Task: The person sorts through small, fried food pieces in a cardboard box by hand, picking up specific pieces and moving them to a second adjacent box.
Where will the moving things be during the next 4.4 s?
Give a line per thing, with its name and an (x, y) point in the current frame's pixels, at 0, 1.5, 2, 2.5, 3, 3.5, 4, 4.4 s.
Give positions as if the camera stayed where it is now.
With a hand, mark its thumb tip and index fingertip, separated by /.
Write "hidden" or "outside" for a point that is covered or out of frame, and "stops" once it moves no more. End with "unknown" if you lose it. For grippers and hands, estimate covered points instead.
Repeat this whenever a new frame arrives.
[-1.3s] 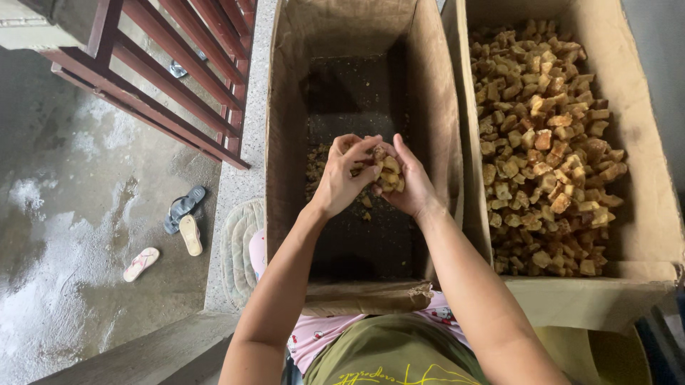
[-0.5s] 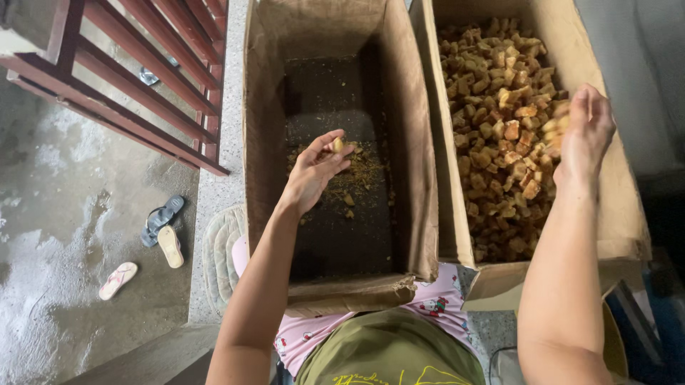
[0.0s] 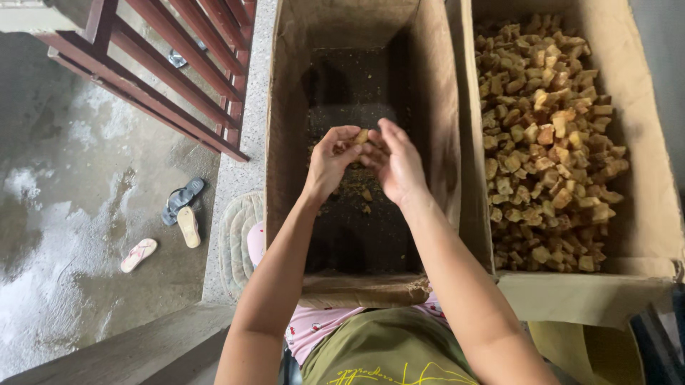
handful of golden fried pieces: (360, 137) (381, 161) (391, 158) (389, 164) (374, 159) (376, 160) (389, 155) (587, 143)
left hand: (361, 145)/(359, 129) (337, 139)/(335, 122) (314, 179)/(315, 164) (333, 165)/(336, 147) (365, 148)/(366, 130) (351, 160)/(373, 127) (318, 163)/(323, 150) (317, 163)/(325, 157)
right hand: (387, 124)/(383, 118) (391, 138)/(384, 140) (392, 139)/(387, 142) (391, 138)/(387, 140) (391, 135)/(365, 139) (394, 132)/(368, 137) (397, 126)/(377, 137) (621, 107)/(604, 108)

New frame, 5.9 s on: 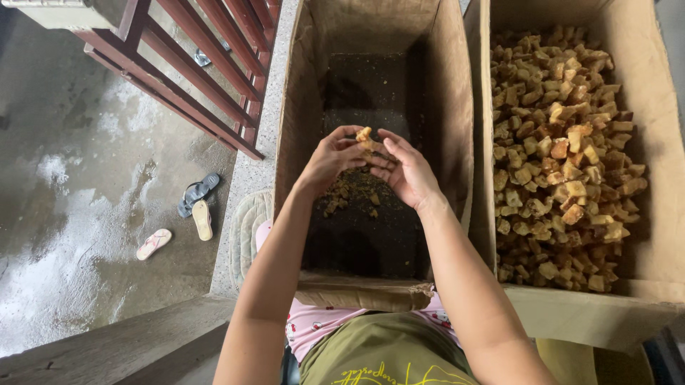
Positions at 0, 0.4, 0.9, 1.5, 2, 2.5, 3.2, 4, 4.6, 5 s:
handful of golden fried pieces: (365, 137) (366, 143) (386, 159) (407, 163) hidden hidden hidden hidden hidden hidden
handful of golden fried pieces: hidden hidden hidden hidden hidden hidden (376, 142) (382, 157) (392, 157) (384, 159)
left hand: (361, 143)/(364, 131) (361, 151)/(362, 136) (378, 161)/(378, 142) (341, 130)/(342, 125) (343, 142)/(344, 133) (374, 170)/(382, 155) (370, 142)/(378, 136) (378, 163)/(379, 135) (343, 196)/(338, 182) (367, 152)/(369, 134)
right hand: (389, 143)/(380, 133) (381, 151)/(379, 139) (402, 138)/(375, 145) (406, 131)/(400, 129) (586, 139)/(605, 128) (424, 126)/(427, 120) (407, 139)/(400, 135) (393, 144)/(386, 146) (404, 140)/(397, 141) (407, 136)/(393, 139)

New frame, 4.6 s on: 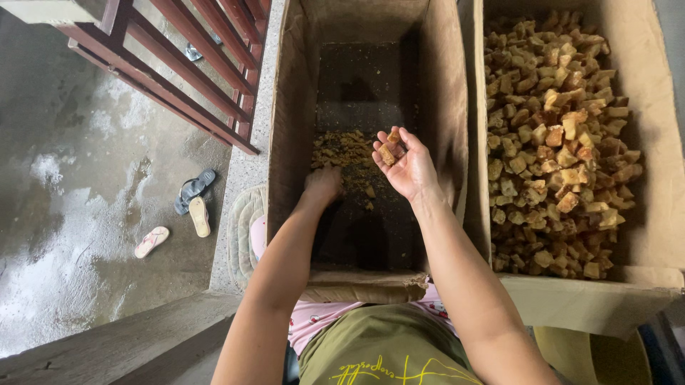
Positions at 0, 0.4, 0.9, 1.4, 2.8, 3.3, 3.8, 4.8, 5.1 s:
handful of golden fried pieces: (389, 149) (381, 150) (404, 149) hidden hidden hidden hidden hidden hidden
handful of golden fried pieces: hidden hidden hidden hidden (368, 137) (393, 135) (399, 136) (411, 138) (406, 138)
left hand: (340, 189)/(335, 174) (362, 144)/(364, 125) (336, 130)/(333, 114) (321, 126)/(318, 112) (364, 146)/(363, 119) (317, 146)/(321, 137) (321, 145)/(325, 151) (339, 189)/(339, 173) (367, 144)/(372, 134)
right hand: (401, 131)/(394, 132) (403, 127)/(389, 130) (414, 118)/(404, 128) (601, 129)/(615, 109) (388, 131)/(371, 131) (393, 139)/(396, 123) (396, 143)/(395, 127) (414, 124)/(414, 118) (410, 125)/(407, 119)

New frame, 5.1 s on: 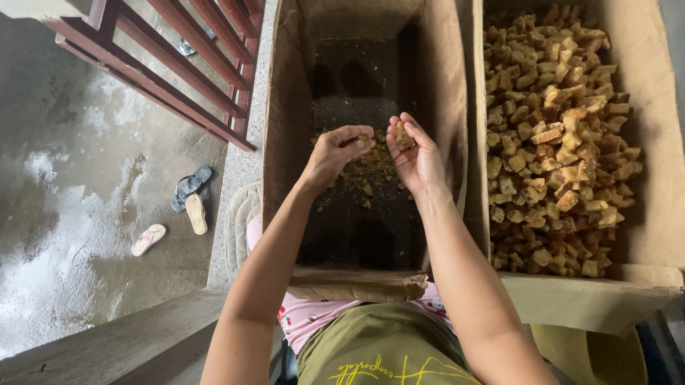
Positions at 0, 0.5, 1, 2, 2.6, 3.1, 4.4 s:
handful of golden fried pieces: (404, 136) (385, 142) (385, 141) hidden hidden hidden hidden
small golden fried piece: hidden hidden hidden hidden hidden (371, 145) (394, 137)
left hand: (365, 142)/(369, 132) (369, 139)/(373, 127) (354, 139)/(357, 117) (360, 170)/(370, 160) (367, 176)/(371, 170) (373, 152)/(374, 142) (356, 133)/(360, 122)
right hand: (408, 123)/(405, 116) (401, 122)/(384, 123) (391, 134)/(382, 120) (611, 156)/(617, 136) (413, 128)/(415, 120) (385, 141)/(376, 137) (403, 141)/(408, 119)

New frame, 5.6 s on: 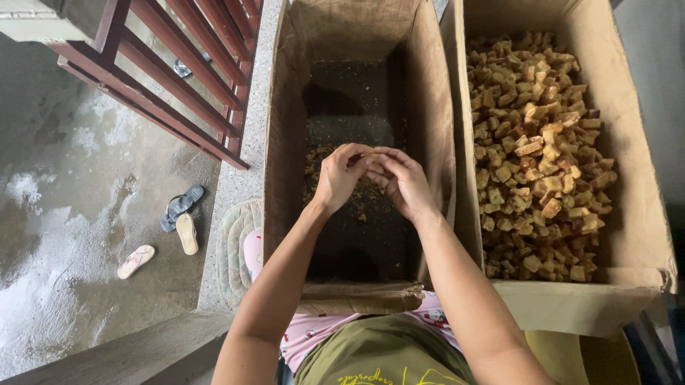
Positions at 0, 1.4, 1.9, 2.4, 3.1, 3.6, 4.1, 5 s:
pile of fried crumbs: (353, 187) (353, 187) (361, 153) (359, 146) (364, 154) (372, 152) (374, 128) (399, 138)
left hand: (371, 159)/(372, 154) (361, 186)/(365, 184) (397, 235)/(407, 228) (343, 179)/(318, 157) (339, 147)/(315, 141) (343, 116)/(325, 104) (359, 106)/(358, 98) (371, 152)/(374, 148)
right hand: (385, 155)/(376, 151) (440, 142)/(444, 120) (430, 146)/(431, 122) (435, 148)/(432, 126) (431, 150)/(428, 126) (431, 151)/(427, 127) (426, 150)/(424, 126) (421, 148)/(420, 124)

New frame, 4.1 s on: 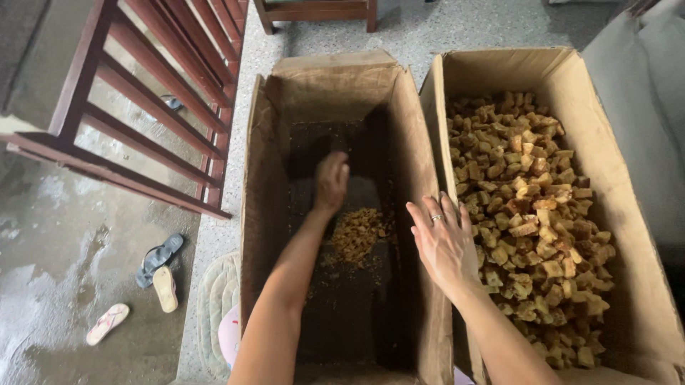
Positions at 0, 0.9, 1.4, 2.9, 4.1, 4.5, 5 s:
left hand: (344, 167)/(343, 157) (358, 216)/(361, 209) (297, 285)/(284, 257) (388, 255)/(393, 252) (395, 246)/(389, 211) (391, 249)/(394, 233) (323, 211)/(324, 207)
right hand: (415, 227)/(413, 202) (410, 226)/(408, 201) (407, 229)/(407, 207) (410, 233)/(409, 220) stops

